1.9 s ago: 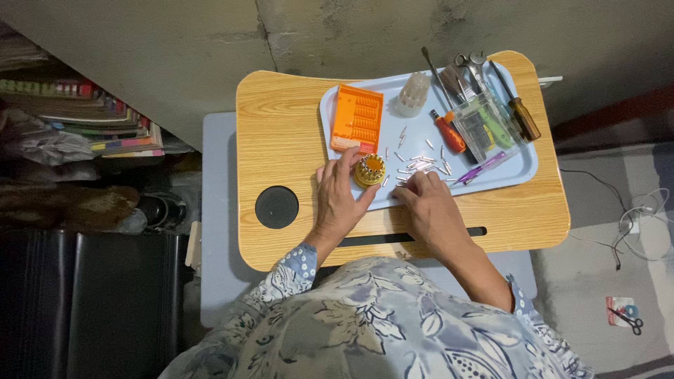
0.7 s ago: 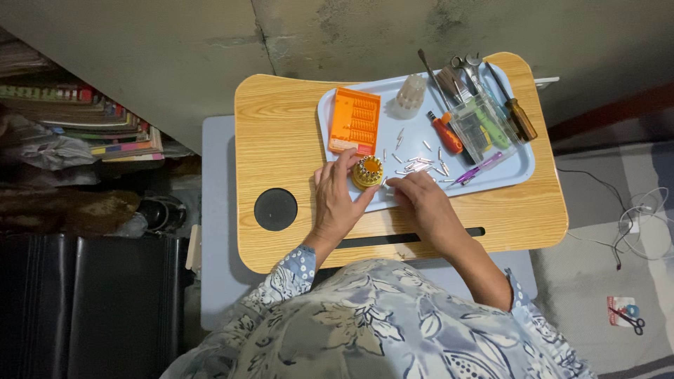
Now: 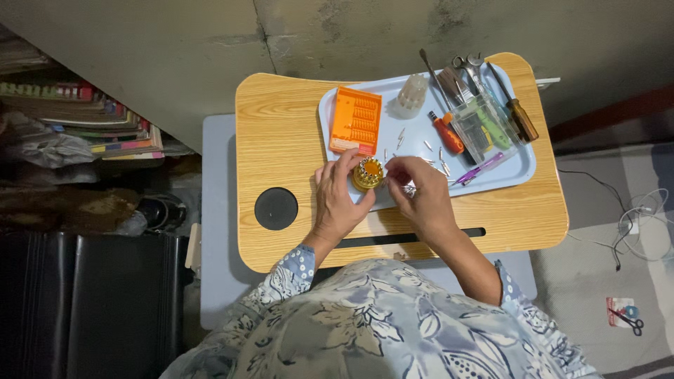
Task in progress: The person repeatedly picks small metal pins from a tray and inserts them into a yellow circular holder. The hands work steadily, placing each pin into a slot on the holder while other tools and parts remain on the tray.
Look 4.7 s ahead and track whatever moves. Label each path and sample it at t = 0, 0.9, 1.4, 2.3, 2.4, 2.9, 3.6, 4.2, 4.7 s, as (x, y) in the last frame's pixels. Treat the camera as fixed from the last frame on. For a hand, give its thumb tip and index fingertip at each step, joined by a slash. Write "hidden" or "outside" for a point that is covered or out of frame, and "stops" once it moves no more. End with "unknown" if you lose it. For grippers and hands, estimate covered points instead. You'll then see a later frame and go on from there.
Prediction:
right hand: (388, 181)/(391, 166) (384, 179)/(392, 162) (383, 181)/(392, 166) (383, 180)/(389, 167) (382, 180)/(389, 166) (407, 195)/(410, 188) (449, 179)/(451, 172) (444, 168)/(449, 161) (404, 179)/(401, 172)

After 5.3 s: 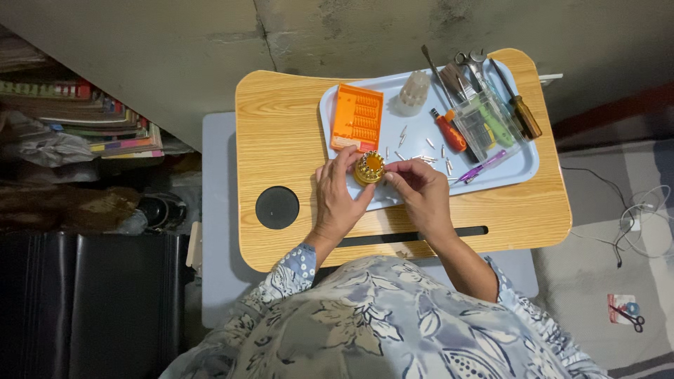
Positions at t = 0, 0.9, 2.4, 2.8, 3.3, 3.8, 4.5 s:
small metal pin: hidden hidden hidden hidden hidden (404, 171) (381, 174)
right hand: (388, 176)/(386, 170) (381, 176)/(387, 175) (448, 178)/(445, 169) (437, 168)/(443, 167) (432, 173)/(440, 170) (413, 176)/(411, 168) (388, 179)/(386, 174)

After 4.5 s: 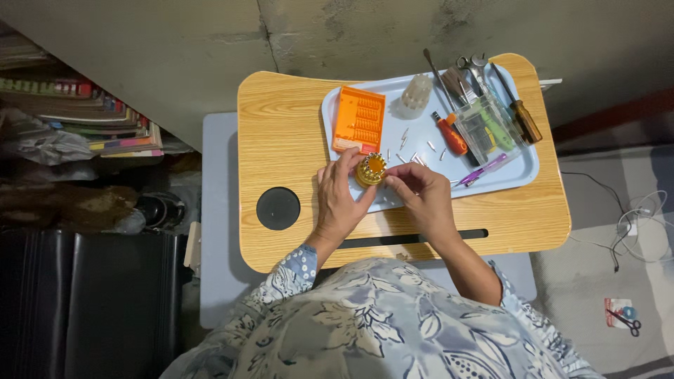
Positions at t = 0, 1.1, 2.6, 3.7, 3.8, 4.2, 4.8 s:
right hand: (390, 180)/(388, 176) (389, 191)/(393, 186) (460, 186)/(442, 170) (463, 182)/(456, 174) (459, 177)/(459, 173) (450, 173)/(449, 169) (442, 175)/(442, 160)

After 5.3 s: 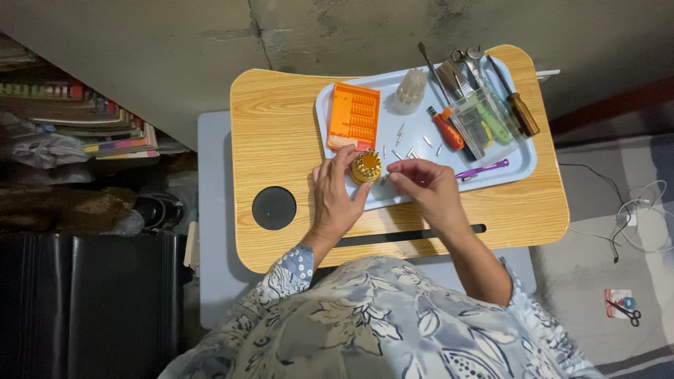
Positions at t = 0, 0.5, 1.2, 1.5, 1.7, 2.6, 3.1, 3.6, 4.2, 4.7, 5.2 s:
small metal pin: (428, 141) (428, 141) (428, 141) (428, 141) (428, 141) (428, 141) (428, 141) (428, 141) (428, 141) (420, 146) (412, 152)
right hand: (394, 178)/(390, 170) (382, 176)/(381, 172) (379, 176)/(383, 173) (378, 177)/(382, 174) (380, 178)/(384, 171) (379, 175)/(384, 171) (379, 176)/(386, 176) (381, 174)/(385, 171) (402, 180)/(408, 177) (428, 143)/(431, 142) (419, 153)/(422, 150)

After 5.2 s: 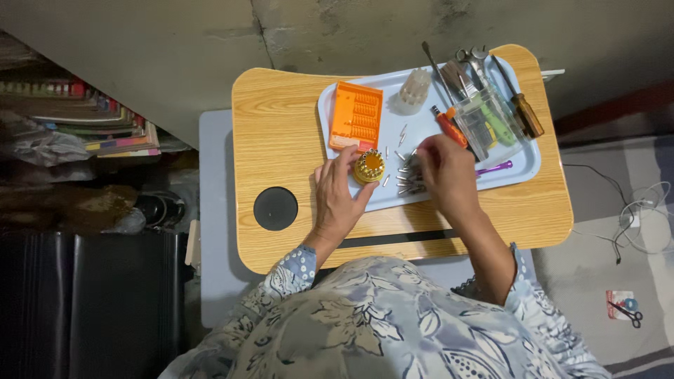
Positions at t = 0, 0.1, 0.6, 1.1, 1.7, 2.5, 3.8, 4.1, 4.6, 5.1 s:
small metal pin: (415, 152) (405, 156) (387, 172) (382, 172) hidden hidden hidden hidden hidden hidden
small metal pin: hidden hidden (400, 141) (400, 141) (400, 141) (401, 143) (386, 173) stops
right hand: (421, 153)/(425, 150) (410, 160)/(411, 154) (389, 173)/(401, 160) (382, 176)/(389, 160) (400, 184)/(400, 177) (408, 144)/(398, 138) (393, 177)/(389, 172) (389, 174)/(387, 169) (385, 176)/(389, 169) (384, 178)/(391, 172)

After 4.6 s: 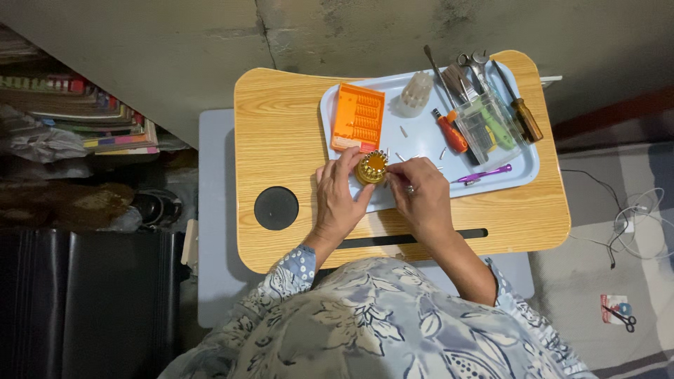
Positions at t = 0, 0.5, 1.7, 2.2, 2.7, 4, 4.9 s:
right hand: (388, 176)/(392, 169) (387, 178)/(393, 172) (415, 178)/(416, 171) (406, 173)/(407, 168) (409, 174)/(407, 168) (393, 172)/(402, 153) (455, 179)/(456, 173)

